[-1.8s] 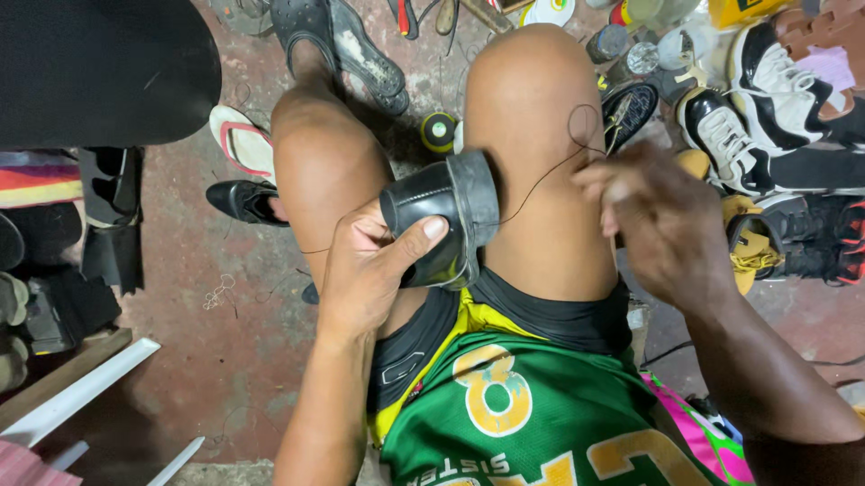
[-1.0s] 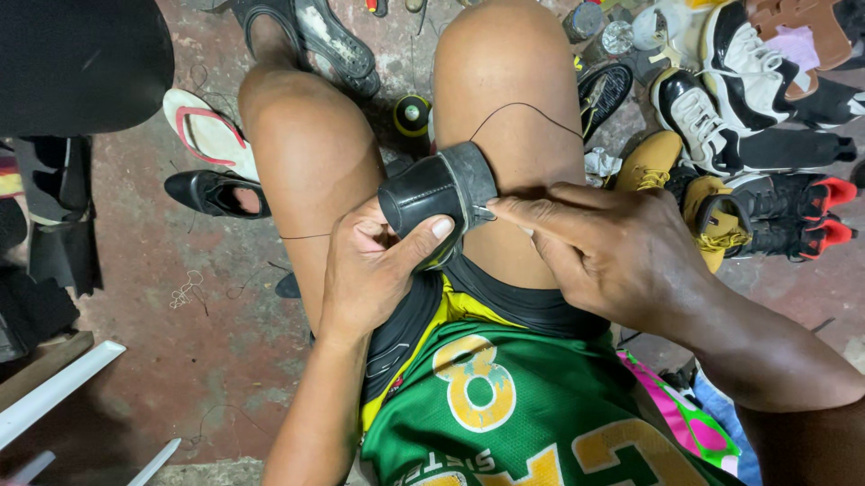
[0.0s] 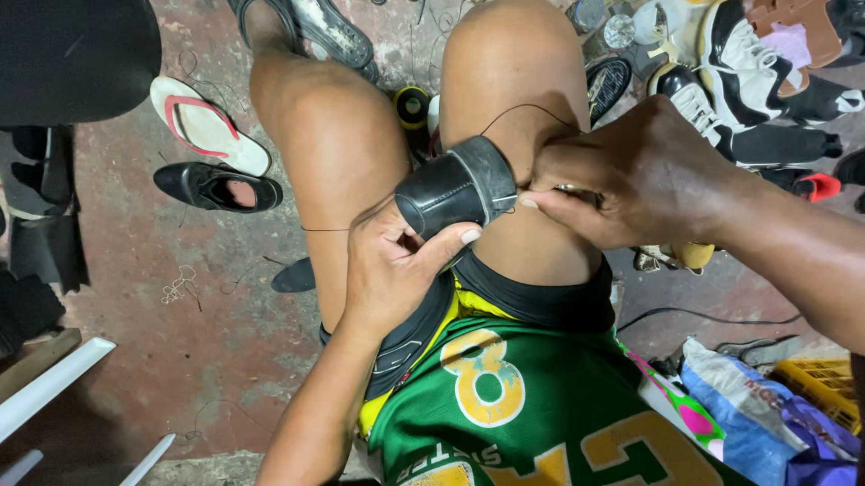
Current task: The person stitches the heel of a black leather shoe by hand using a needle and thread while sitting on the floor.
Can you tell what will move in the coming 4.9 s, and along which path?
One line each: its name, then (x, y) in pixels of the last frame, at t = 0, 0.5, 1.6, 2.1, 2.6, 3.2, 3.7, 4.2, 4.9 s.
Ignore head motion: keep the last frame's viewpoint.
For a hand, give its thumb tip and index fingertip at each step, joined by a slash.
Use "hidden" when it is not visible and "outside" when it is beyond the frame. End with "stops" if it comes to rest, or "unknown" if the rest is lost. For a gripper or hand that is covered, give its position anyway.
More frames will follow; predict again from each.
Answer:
black leather shoe: (454, 192) (432, 176) (452, 221) (453, 227) (467, 215) (459, 208) (461, 202) (456, 201) (492, 233)
stitching awl with brass handle: (547, 192) (487, 196) (548, 198) (555, 195) (555, 207) (513, 212) (516, 202) (550, 175) (574, 187)
black thread: (527, 105) (527, 105) (336, 268) (390, 265) (340, 268) (327, 263) (328, 254) (503, 97) (516, 206)
left hand: (472, 232)/(458, 209) (461, 221)/(454, 199) (223, 283)/(241, 290) (393, 270)/(383, 265) (441, 239)/(454, 242) (440, 232)/(445, 248) (441, 236)/(441, 252) (437, 228)/(444, 240) (521, 250)/(500, 226)
right hand: (535, 203)/(563, 191) (503, 193)/(541, 186) (531, 207)/(534, 194) (535, 208)/(540, 196) (541, 219)/(544, 205) (529, 224)/(540, 207) (516, 223)/(549, 198) (516, 215)/(590, 159) (545, 215)/(622, 176)

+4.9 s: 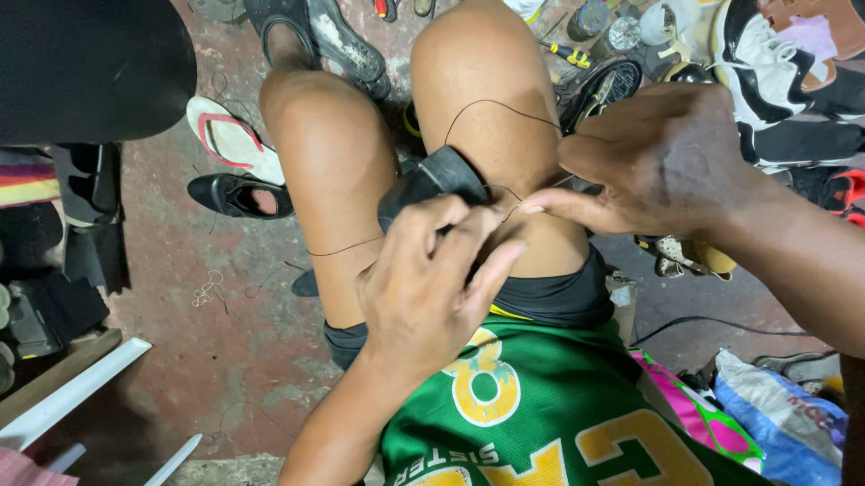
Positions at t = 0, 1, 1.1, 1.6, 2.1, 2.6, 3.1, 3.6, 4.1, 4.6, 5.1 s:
black leather shoe: (432, 189) (432, 189) (432, 189) (432, 189) (432, 189) (432, 189) (432, 189) (432, 189) (419, 209) (407, 210) (417, 208)
stitching awl with brass handle: (562, 181) (576, 209) (564, 198) (535, 224) (500, 226) (514, 212) (502, 230) (491, 247) (497, 197) (485, 201) (502, 192)
black thread: (506, 200) (411, 212) (401, 219) (472, 233) (523, 161) (504, 270) (493, 258) (491, 249) (367, 255) (359, 254) (348, 241)
left hand: (505, 241)/(482, 216) (379, 220)/(380, 177) (369, 224)/(368, 180) (352, 225)/(347, 186) (475, 250)/(442, 152) (491, 257)/(456, 160) (502, 262)/(428, 135) (464, 247)/(425, 165) (321, 280)/(339, 288) (333, 264)/(301, 305) (264, 265)/(230, 256)
right hand: (535, 209)/(609, 169) (535, 237)/(527, 213) (529, 227)/(502, 185) (511, 248)/(506, 236) (480, 249)/(481, 223) (478, 240)/(488, 217) (639, 87)/(644, 65) (518, 227)/(495, 194) (447, 244)/(450, 180) (438, 241)/(445, 181) (456, 240)/(452, 164)

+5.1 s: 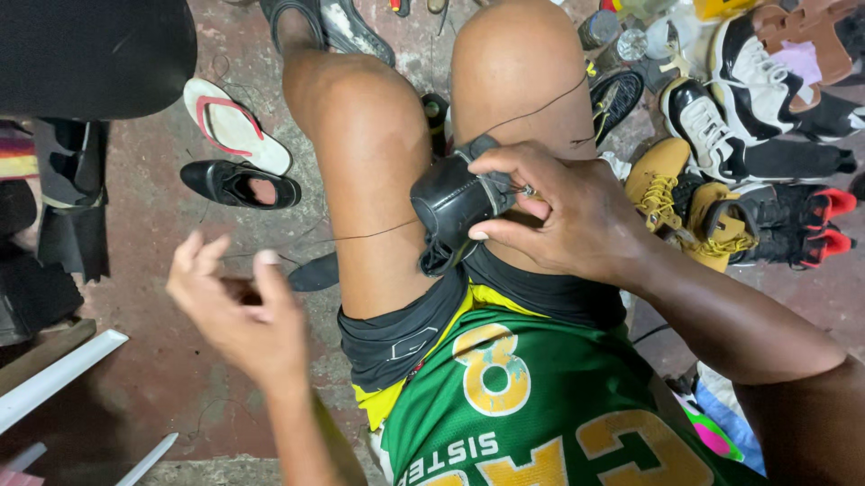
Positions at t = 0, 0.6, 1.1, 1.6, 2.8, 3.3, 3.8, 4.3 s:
black leather shoe: (458, 200) (462, 202) (458, 205) (462, 206) (455, 204) (476, 178) (476, 161) (471, 152)
stitching awl with brass handle: (527, 190) (538, 191) (553, 228) (626, 173) (551, 176) (529, 180) (509, 184) (510, 179)
black thread: (372, 235) (353, 212) (358, 212) (541, 201) (511, 133) (543, 173) (512, 189) (512, 189)
left hand: (279, 259)/(246, 248) (424, 236)/(402, 263) (413, 234)/(411, 251) (382, 232)/(382, 258) (459, 237)/(446, 229) (464, 208)/(465, 186) (464, 202)/(464, 176) (467, 205)/(460, 189)
right hand: (478, 237)/(480, 161) (527, 228)/(489, 131) (553, 250)/(535, 185) (584, 194)/(600, 209) (543, 141)/(520, 176) (619, 174)/(608, 168) (551, 205)/(524, 178) (567, 226)/(532, 179)

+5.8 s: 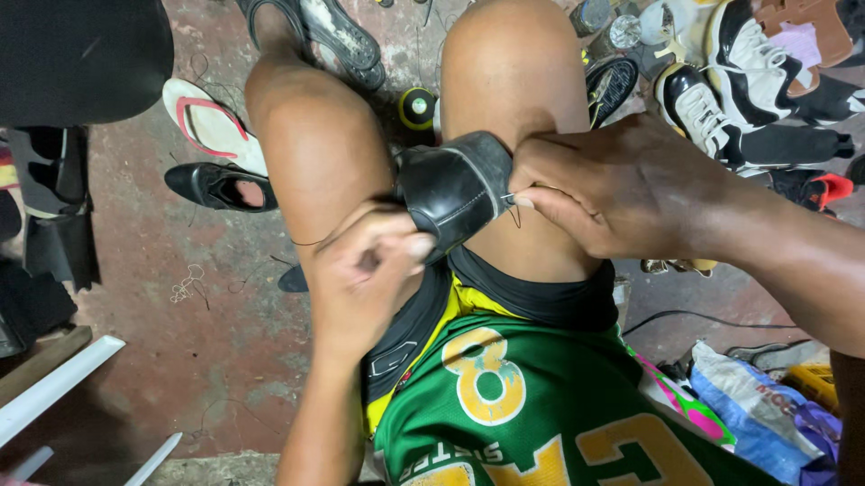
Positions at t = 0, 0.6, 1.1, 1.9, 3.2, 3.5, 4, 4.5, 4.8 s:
stitching awl with brass handle: (511, 198) (550, 181) (544, 186) (510, 204) hidden hidden (561, 222) (573, 236) (718, 230)
black thread: (308, 243) (316, 276) (312, 256) (316, 251) (520, 177) (521, 183) (514, 188) (498, 226) (561, 251)
left hand: (410, 243)/(413, 239) (392, 273)/(368, 254) (390, 226)/(413, 220) (442, 227)/(433, 244) (418, 233)/(419, 229) (441, 252)/(423, 233) (497, 217)/(490, 213) (454, 229)/(475, 175) (511, 255)/(528, 170)
right hand: (528, 204)/(535, 187) (534, 195)/(536, 178) (524, 200)/(524, 186) (525, 216)/(536, 199) (570, 176)/(654, 136) (567, 194)/(650, 159) (538, 262)/(575, 195) (545, 254)/(538, 242) (656, 265)/(642, 265)

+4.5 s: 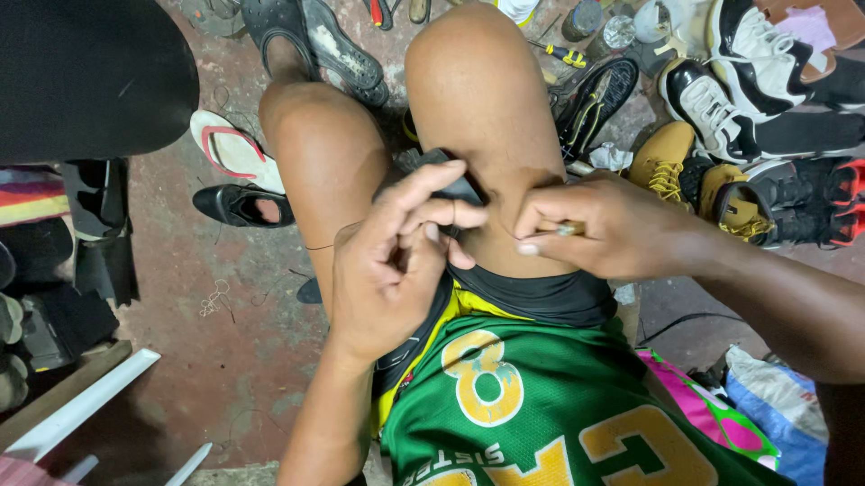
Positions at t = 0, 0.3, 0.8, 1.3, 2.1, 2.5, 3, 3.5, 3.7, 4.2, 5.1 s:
black leather shoe: (439, 186) (439, 186) (439, 186) (439, 186) (439, 186) (403, 208) (396, 202) (409, 202) (432, 199) (437, 187) (460, 223)
stitching awl with brass handle: (562, 229) (690, 214) (522, 198) (524, 207) (529, 220) (491, 206) (485, 209) (509, 192) (526, 187) (573, 192) hidden
black thread: (487, 220) (543, 242) (429, 218) (485, 246) (493, 217) (366, 247) (367, 249) (344, 233) (325, 233) (326, 234) (335, 238)
left hand: (436, 221)/(453, 168) (492, 246)/(499, 160) (471, 241)/(424, 141) (487, 240)/(411, 126) (373, 255)/(349, 208) (304, 269)/(327, 282) (329, 265)/(301, 304) (287, 258)/(259, 236) (423, 230)/(411, 220) (427, 205)/(430, 203) (473, 275)/(477, 266)
right hand: (534, 248)/(528, 236) (631, 251)/(619, 252) (461, 243)/(455, 192) outside/(693, 14) (511, 245)/(487, 181) (444, 245)/(444, 175) (438, 241)/(437, 187) (453, 238)/(454, 176) (466, 234)/(471, 168) (568, 235)/(521, 119) (512, 180)/(480, 166)

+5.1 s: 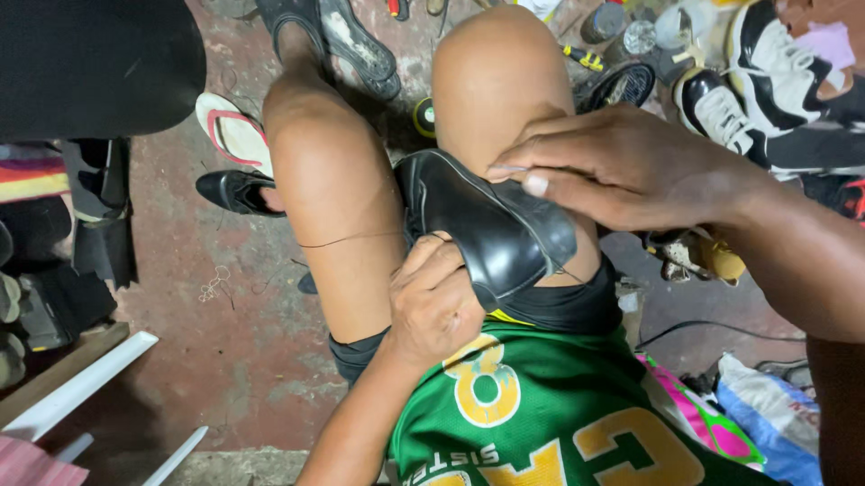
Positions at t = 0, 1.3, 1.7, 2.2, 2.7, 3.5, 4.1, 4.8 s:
black leather shoe: (484, 229) (480, 207) (488, 204) (506, 219) (452, 173) (451, 173) (455, 155) (440, 163)
stitching awl with brass handle: hidden (620, 165) (600, 203) (578, 245) (510, 191) (591, 175) (543, 176) (540, 98)
black thread: (351, 239) (542, 178) (350, 254) (344, 249) (299, 243) (527, 173) (336, 205) hidden
left hand: (485, 281)/(490, 272) (496, 298)/(483, 304) (495, 294)/(500, 287) (491, 277)/(490, 254) (422, 204)/(385, 219) (428, 214)/(441, 185) (453, 197)/(454, 207) (429, 219)/(442, 217)
right hand: (530, 190)/(497, 175) (608, 168)/(598, 192) outside (512, 290)/(543, 184) (462, 227)/(499, 135) (597, 135)/(581, 163) (496, 172)/(516, 184) (499, 116)/(514, 142)

